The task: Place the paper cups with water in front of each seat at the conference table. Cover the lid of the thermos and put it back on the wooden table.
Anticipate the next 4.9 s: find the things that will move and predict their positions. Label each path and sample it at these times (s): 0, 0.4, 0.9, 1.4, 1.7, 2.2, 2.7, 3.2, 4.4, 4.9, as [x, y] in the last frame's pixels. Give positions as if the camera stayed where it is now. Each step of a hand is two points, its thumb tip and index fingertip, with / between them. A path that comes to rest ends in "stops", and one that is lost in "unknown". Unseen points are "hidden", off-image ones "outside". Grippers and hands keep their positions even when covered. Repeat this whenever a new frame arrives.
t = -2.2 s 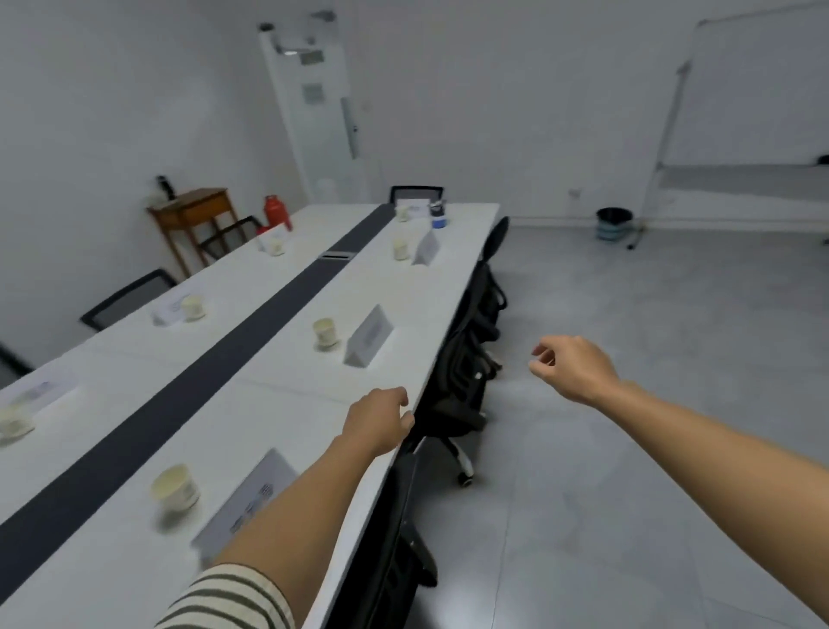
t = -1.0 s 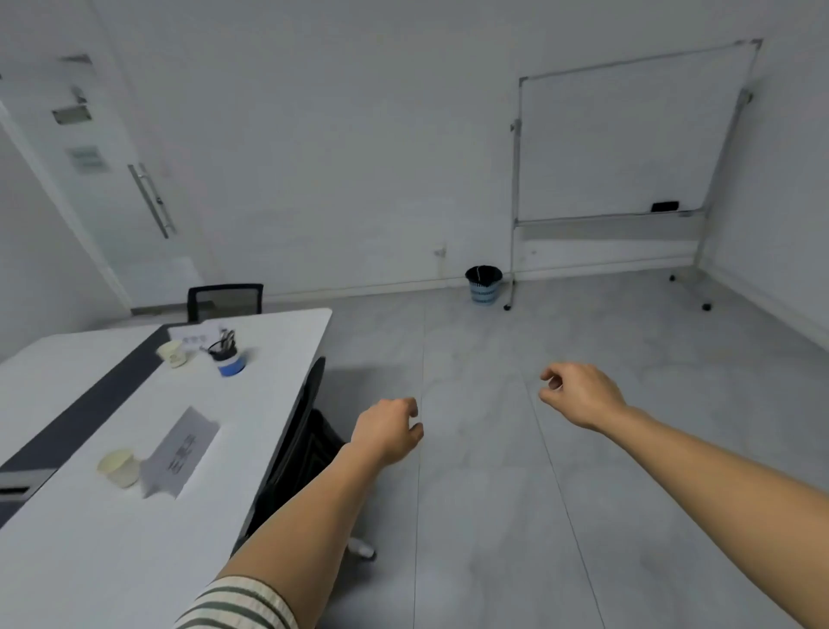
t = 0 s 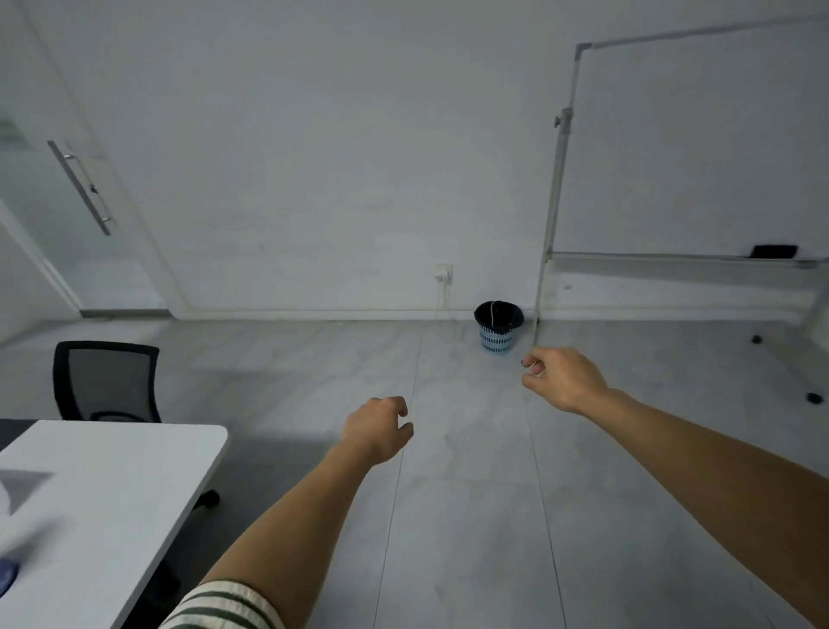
left hand: [411, 422]/[403, 411] [379, 302]/[374, 300] [327, 260]/[322, 262] [246, 260]/[240, 263] [211, 247]/[206, 251] [142, 246]/[136, 251] [40, 270]/[33, 276] outside outside outside
right hand: [526, 377]/[526, 366] [461, 276]/[463, 271] [381, 232]/[382, 230] [287, 231]/[287, 231] [246, 220]/[246, 220] [172, 224]/[171, 225] [66, 243]/[64, 245] outside outside outside

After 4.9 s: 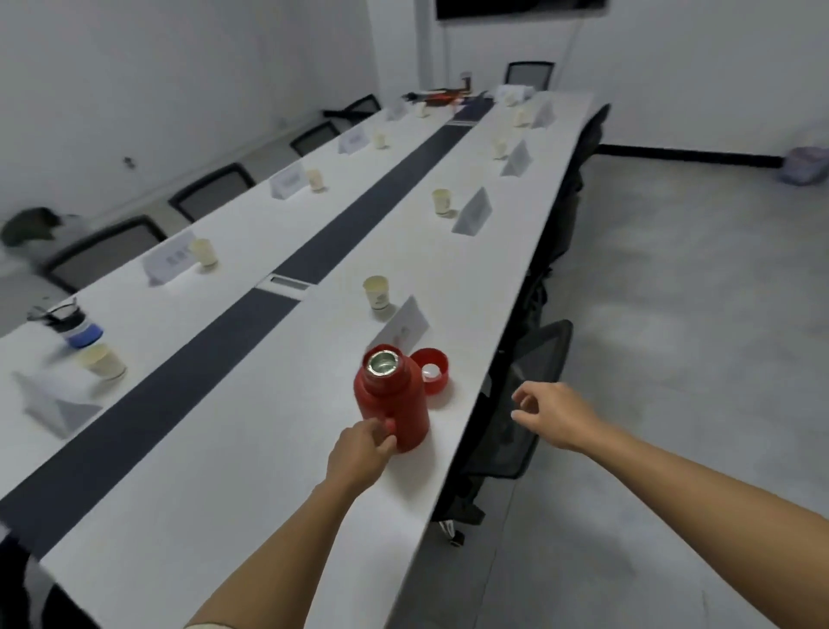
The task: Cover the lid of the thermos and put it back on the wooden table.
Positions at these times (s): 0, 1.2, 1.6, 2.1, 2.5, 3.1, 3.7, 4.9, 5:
white thermos stopper: [430, 372] [421, 376] [378, 317] [380, 361] [380, 365] [383, 363] [383, 363] hidden hidden
red cup-shaped thermos lid: [430, 370] [430, 370] [430, 370] [430, 370] [430, 370] [430, 370] [407, 330] [386, 359] [384, 357]
left hand: [394, 437]/[391, 442] [388, 418]/[401, 422] [387, 418]/[399, 426] [386, 417]/[399, 427] [387, 419]/[399, 422] [386, 417]/[397, 423] [386, 414]/[397, 423] [386, 419]/[398, 433] [386, 419]/[398, 433]
right hand: [512, 413]/[515, 403] [423, 372]/[424, 372] [381, 320]/[368, 317] [382, 355]/[356, 363] [383, 360]/[358, 364] [404, 316]/[401, 308] [420, 321]/[402, 316] [410, 362]/[354, 352] [407, 365]/[353, 352]

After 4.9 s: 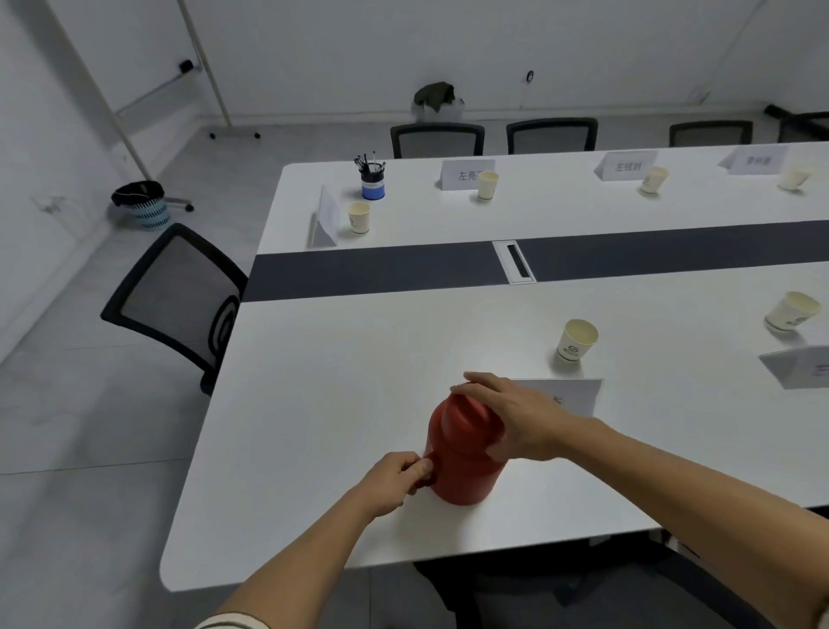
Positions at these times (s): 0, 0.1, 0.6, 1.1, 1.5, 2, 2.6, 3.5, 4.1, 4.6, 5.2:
red thermos with handle: [465, 454] [465, 454] [465, 454] [465, 454] [465, 454] [465, 454] [465, 454] [466, 451] [491, 428] [589, 454] outside
red cup-shaped thermos lid: [470, 419] [471, 416] [473, 413] [474, 419] [477, 420] [476, 413] [479, 415] [473, 415] [506, 376] [650, 400] hidden
left hand: [428, 460]/[427, 482] [428, 460]/[427, 482] [428, 459]/[428, 478] [428, 459]/[426, 478] [429, 457]/[428, 477] [429, 458]/[428, 478] [429, 460]/[428, 478] [427, 459]/[435, 475] [452, 398]/[456, 432] [559, 388]/[524, 422] outside
right hand: [490, 447]/[453, 382] [484, 446]/[454, 380] [463, 439]/[465, 372] [479, 449]/[454, 382] [485, 446]/[458, 385] [467, 442]/[472, 375] [487, 446]/[465, 382] [510, 396]/[498, 395] [540, 401]/[521, 427] [666, 447]/[625, 477] unknown

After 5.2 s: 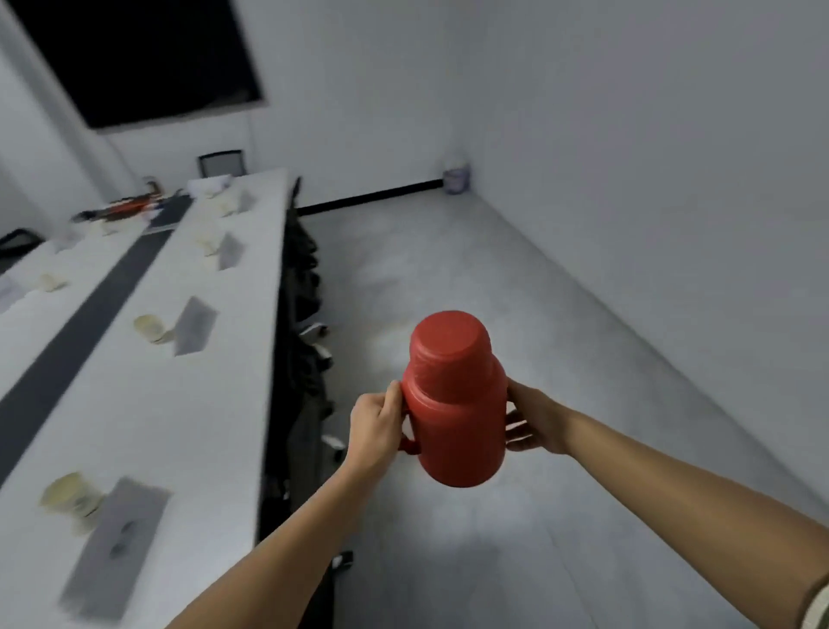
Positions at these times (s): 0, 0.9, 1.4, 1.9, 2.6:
red thermos with handle: [456, 412] outside hidden hidden hidden
red cup-shaped thermos lid: [451, 348] outside hidden hidden hidden
left hand: [399, 384]/[397, 431] outside outside unknown
right hand: [493, 376]/[489, 415] outside unknown

